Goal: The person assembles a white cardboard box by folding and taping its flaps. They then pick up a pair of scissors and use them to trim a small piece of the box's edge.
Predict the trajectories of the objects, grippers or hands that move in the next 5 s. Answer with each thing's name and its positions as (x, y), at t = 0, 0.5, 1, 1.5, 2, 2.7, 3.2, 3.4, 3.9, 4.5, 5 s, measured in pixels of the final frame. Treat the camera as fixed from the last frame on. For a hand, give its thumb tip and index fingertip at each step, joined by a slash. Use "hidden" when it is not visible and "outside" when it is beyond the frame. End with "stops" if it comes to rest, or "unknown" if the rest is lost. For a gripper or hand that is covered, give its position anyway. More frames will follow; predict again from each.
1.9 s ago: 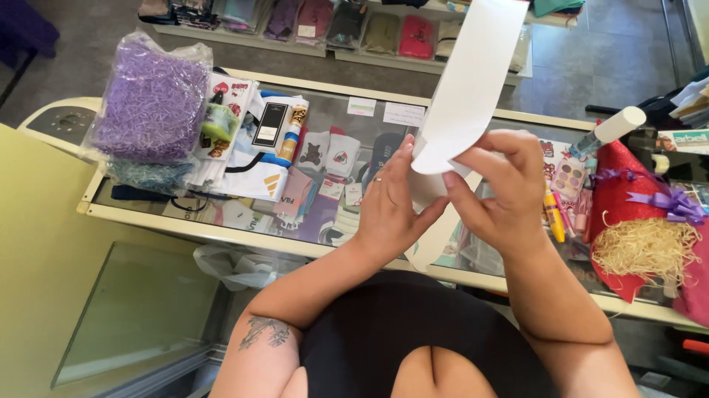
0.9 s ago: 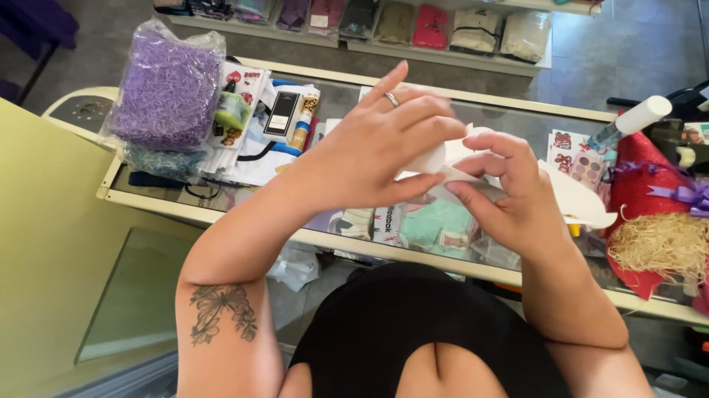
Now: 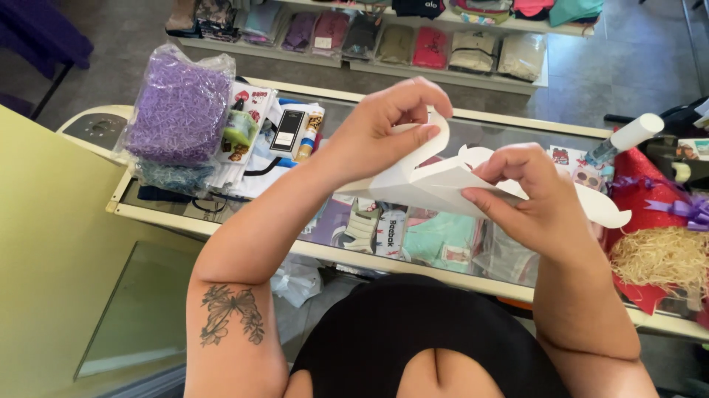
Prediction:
white cardboard box: (465, 182) (464, 181) (463, 194) (466, 194) (466, 193) (465, 192) (467, 192) (468, 192) (467, 192) (454, 195) (481, 174)
left hand: (435, 129)/(445, 118) (437, 173)/(437, 173) (428, 194)/(428, 192) (420, 199)/(424, 195) (421, 202)/(424, 195) (423, 203)/(427, 200) (427, 202)/(419, 195) (427, 202)/(421, 194) (425, 202)/(430, 198) (432, 198)/(425, 200) (443, 200)/(429, 201)
right hand: (470, 192)/(489, 171) (458, 176)/(469, 143) (456, 194)/(463, 160) (449, 193)/(457, 158) (450, 194)/(456, 161) (450, 196)/(457, 160) (451, 195)/(460, 160) (451, 194)/(460, 160) (451, 195)/(457, 160) (445, 228)/(443, 197) (446, 216)/(447, 209)

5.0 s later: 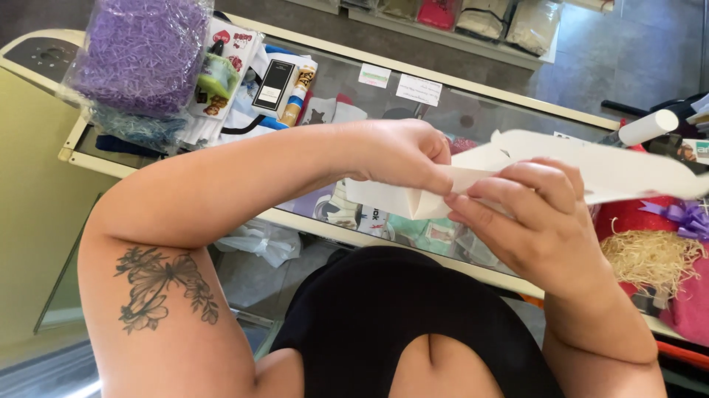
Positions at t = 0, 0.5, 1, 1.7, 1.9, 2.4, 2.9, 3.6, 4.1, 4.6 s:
white cardboard box: (498, 166) (504, 147) (487, 140) (481, 132) (482, 130) (482, 131) (446, 141) (448, 127) (300, 99) (385, 169)
left hand: (450, 191)/(433, 188) (453, 204)/(436, 193) (447, 203)/(434, 194) (445, 203)/(445, 183) (441, 201)/(438, 190) (440, 199)/(435, 191) (409, 205)/(402, 196) (373, 209)/(361, 213) (262, 108)/(239, 115) (395, 257)/(396, 257)
right hand: (451, 210)/(455, 203) (465, 199)/(468, 204) (460, 197)/(473, 198) (457, 190)/(467, 197) (458, 192)/(465, 197) (455, 192)/(463, 197) (452, 228)/(454, 224) (489, 293)/(489, 295) (503, 275)/(506, 279) (486, 284)/(489, 286)

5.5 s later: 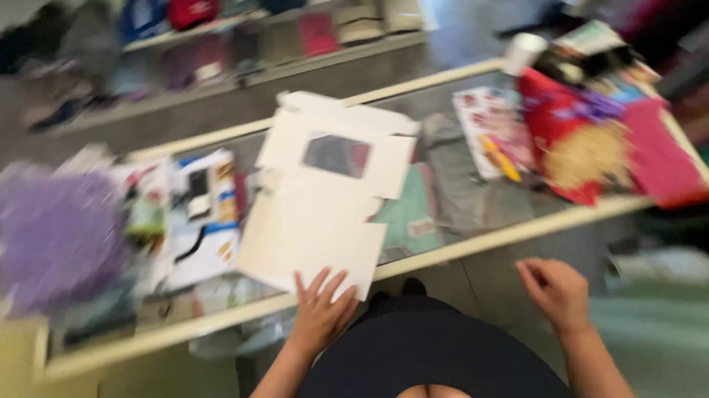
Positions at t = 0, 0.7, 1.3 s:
white cardboard box: (323, 193) (339, 198) (389, 174)
pink towel: (662, 153) (662, 153) (650, 138)
left hand: (357, 303)/(355, 291) (368, 297)/(363, 282) (459, 273)/(455, 268)
right hand: (520, 269)/(522, 271) (626, 283)/(629, 287) (701, 173)/(696, 167)

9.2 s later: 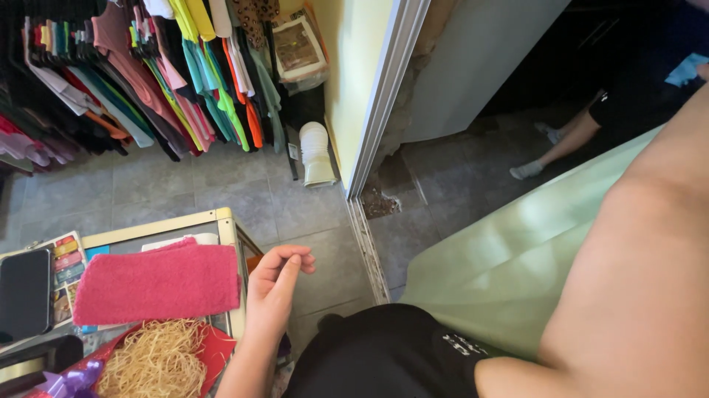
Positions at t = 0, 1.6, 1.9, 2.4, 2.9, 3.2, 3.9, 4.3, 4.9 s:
black and red scissors: hidden (276, 288) (215, 335) outside outside outside outside outside outside
left hand: (296, 256)/(308, 253) (285, 286)/(278, 274) (235, 353)/(214, 347) outside outside outside outside outside outside

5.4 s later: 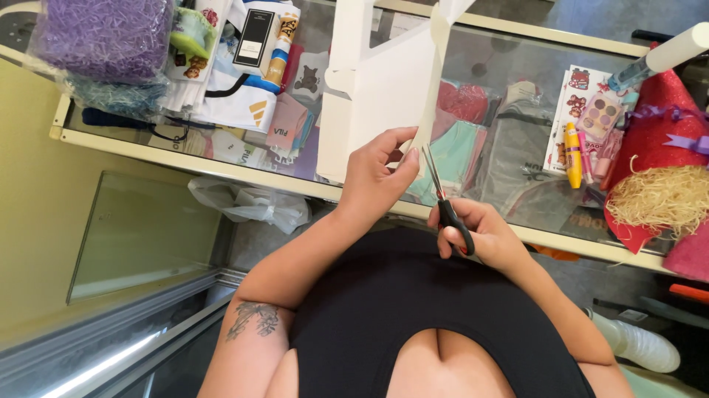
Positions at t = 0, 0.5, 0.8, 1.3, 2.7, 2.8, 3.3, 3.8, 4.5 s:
right hand: (442, 231)/(430, 223) (433, 234)/(425, 221) stops

